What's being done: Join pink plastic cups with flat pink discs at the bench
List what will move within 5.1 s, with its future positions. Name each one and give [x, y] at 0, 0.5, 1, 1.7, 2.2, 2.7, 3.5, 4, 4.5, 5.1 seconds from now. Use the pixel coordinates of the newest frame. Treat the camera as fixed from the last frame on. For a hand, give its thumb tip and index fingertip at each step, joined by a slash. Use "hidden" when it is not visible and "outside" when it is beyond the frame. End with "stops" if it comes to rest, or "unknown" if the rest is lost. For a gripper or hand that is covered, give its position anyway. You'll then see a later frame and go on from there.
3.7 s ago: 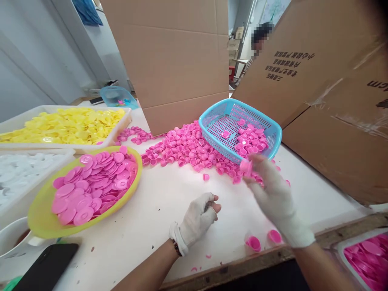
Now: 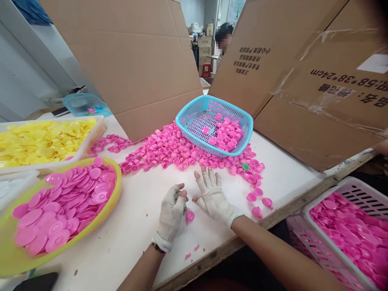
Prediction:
pink plastic cup: [190, 216] [201, 219] [200, 219] [198, 217] [197, 216] [197, 220] [197, 223] [196, 225] [198, 222] [203, 215]
flat pink disc: hidden hidden hidden [201, 213] [200, 223] [199, 226] [197, 225] [196, 225] [198, 222] [201, 214]
left hand: [185, 191]/[184, 185] [198, 207]/[198, 199] [97, 188]/[98, 191] [191, 213]/[195, 209] [203, 218]/[197, 218] [203, 222]/[197, 225] [160, 190]/[163, 188] [196, 222]/[198, 208] [204, 231]/[206, 222] [202, 215]/[206, 203]
right hand: [194, 196]/[195, 173] [252, 197]/[253, 200] unknown

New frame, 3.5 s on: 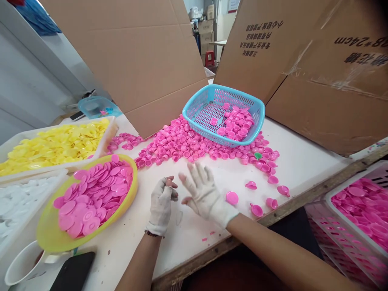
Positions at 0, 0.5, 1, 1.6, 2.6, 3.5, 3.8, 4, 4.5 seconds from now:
pink plastic cup: hidden hidden [232, 200] [238, 202] [222, 205] [213, 204] [238, 98] hidden hidden
flat pink disc: [232, 198] [232, 198] [233, 198] [237, 198] [223, 204] [213, 200] [239, 97] hidden hidden
pink plastic cup: [210, 211] [210, 213] [212, 211] [216, 203] [211, 201] [208, 199] [210, 90] [209, 98] hidden
flat pink disc: [211, 214] [210, 213] [211, 211] [214, 203] [209, 201] [208, 199] [210, 90] [209, 98] hidden
left hand: [173, 181]/[175, 180] [210, 210]/[210, 197] [218, 218]/[219, 210] [216, 203]/[219, 192] [205, 205]/[209, 195] [206, 196]/[203, 189] [200, 192]/[201, 187] [198, 188]/[190, 175] [202, 170]/[201, 158]
right hand: [182, 198]/[182, 170] [220, 188]/[214, 175] [232, 203]/[225, 193] [246, 201]/[233, 194] [216, 208]/[214, 198] [211, 206]/[206, 206] [229, 110]/[256, 70] [243, 138]/[246, 117] [236, 174]/[234, 162]

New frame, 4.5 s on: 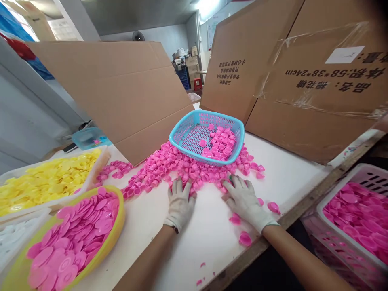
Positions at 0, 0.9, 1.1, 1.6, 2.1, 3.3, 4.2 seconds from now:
pink plastic cup: hidden [200, 239] [202, 246] [202, 246] [202, 246] [202, 246] [205, 248]
pink plastic cup: hidden [164, 234] [173, 231] [177, 236] [172, 238] stops
left hand: [193, 194]/[191, 181] [171, 237]/[171, 232] [179, 233]/[183, 233] [184, 233]/[190, 229] [143, 215]/[149, 214] [88, 239]/[95, 234] [209, 243]/[204, 247]
right hand: [226, 195]/[223, 183] [212, 238]/[211, 241] [217, 243]/[212, 244] [206, 243]/[201, 243] [211, 251]/[196, 250] [216, 243]/[215, 249] [208, 250]/[207, 248]

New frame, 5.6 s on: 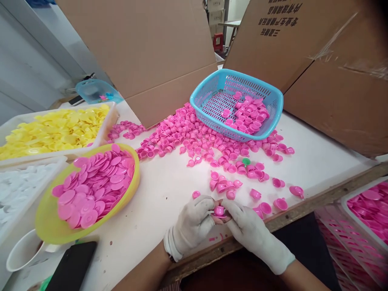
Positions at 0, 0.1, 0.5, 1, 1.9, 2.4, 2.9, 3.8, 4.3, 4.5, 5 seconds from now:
pink plastic cup: [219, 210] [221, 213] [220, 212] [294, 58] hidden hidden hidden hidden hidden hidden hidden
flat pink disc: [219, 215] [222, 219] [221, 217] [286, 65] hidden hidden hidden hidden hidden hidden hidden
pink plastic cup: [196, 195] [196, 195] [196, 195] [202, 201] [213, 207] [212, 205] [212, 204] [215, 205] [213, 207] [215, 182] hidden
flat pink disc: hidden hidden hidden hidden hidden [216, 201] [213, 206] [215, 210] [213, 209] [217, 189] hidden
left hand: [217, 217]/[221, 213] [216, 218]/[222, 217] [218, 218]/[219, 213] [202, 202]/[204, 201] [105, 177]/[108, 180] [213, 197]/[215, 204] [212, 200]/[212, 202] [217, 211]/[221, 202] [216, 211]/[219, 210] [203, 199]/[199, 180] [120, 160]/[121, 162]
right hand: [226, 214]/[219, 210] [230, 216]/[219, 213] [228, 218]/[220, 214] [269, 129]/[271, 111] [238, 199]/[228, 198] [217, 203]/[222, 208] [210, 203]/[213, 204] [222, 210]/[213, 199] [220, 212]/[214, 209] [218, 193]/[223, 199] [240, 173]/[233, 167]

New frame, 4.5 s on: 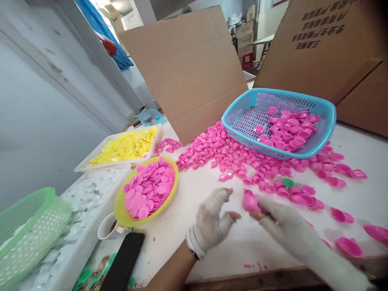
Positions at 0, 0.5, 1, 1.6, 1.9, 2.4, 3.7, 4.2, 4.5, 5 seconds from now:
flat pink disc: hidden hidden [217, 193] [283, 219] [275, 222] [259, 227] [265, 228] [267, 236] [264, 237] [273, 173]
pink plastic cup: hidden hidden [262, 214] [264, 218] [261, 224] [257, 221] [264, 223] [266, 231] [263, 232] [273, 171]
left hand: [236, 212]/[232, 192] [166, 168]/[166, 169] [213, 200]/[215, 194] [262, 218]/[267, 219] [250, 221]/[255, 212] [262, 222]/[255, 223] [264, 230]/[269, 220] [266, 234]/[274, 232] [263, 234]/[270, 234] [232, 197]/[232, 193]
right hand: [252, 208]/[258, 217] [277, 192]/[269, 184] [272, 221]/[266, 223] [290, 218]/[290, 229] [278, 221]/[282, 228] [263, 226]/[264, 228] [273, 229]/[265, 208] [279, 238]/[264, 228] [278, 240]/[261, 226] [273, 176]/[274, 183]

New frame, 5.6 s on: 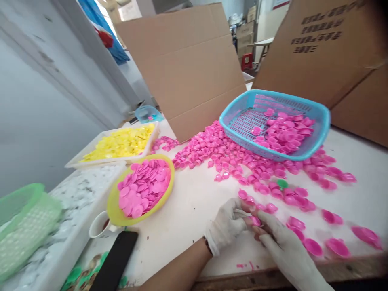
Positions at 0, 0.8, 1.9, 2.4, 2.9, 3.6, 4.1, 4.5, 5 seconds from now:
pink plastic cup: [255, 220] [247, 228] [248, 226] [249, 221] [250, 236] [246, 227] [246, 195] hidden hidden
flat pink disc: hidden hidden [251, 230] [250, 221] [255, 242] [250, 232] [249, 197] hidden hidden
pink plastic cup: hidden hidden hidden hidden hidden hidden hidden [241, 194] [243, 212]
left hand: [252, 222]/[249, 210] [160, 180]/[158, 179] [255, 226]/[247, 225] [250, 223]/[250, 217] [252, 240]/[258, 235] [254, 236]/[251, 229] [223, 212]/[221, 194] [160, 169]/[162, 170] [169, 171]/[168, 163]
right hand: [258, 227]/[247, 210] [252, 232]/[246, 225] [253, 233]/[250, 229] [259, 234]/[245, 216] [265, 242]/[250, 231] [258, 237]/[251, 234] [256, 201]/[259, 209] [245, 189]/[240, 187] [248, 209]/[243, 208]

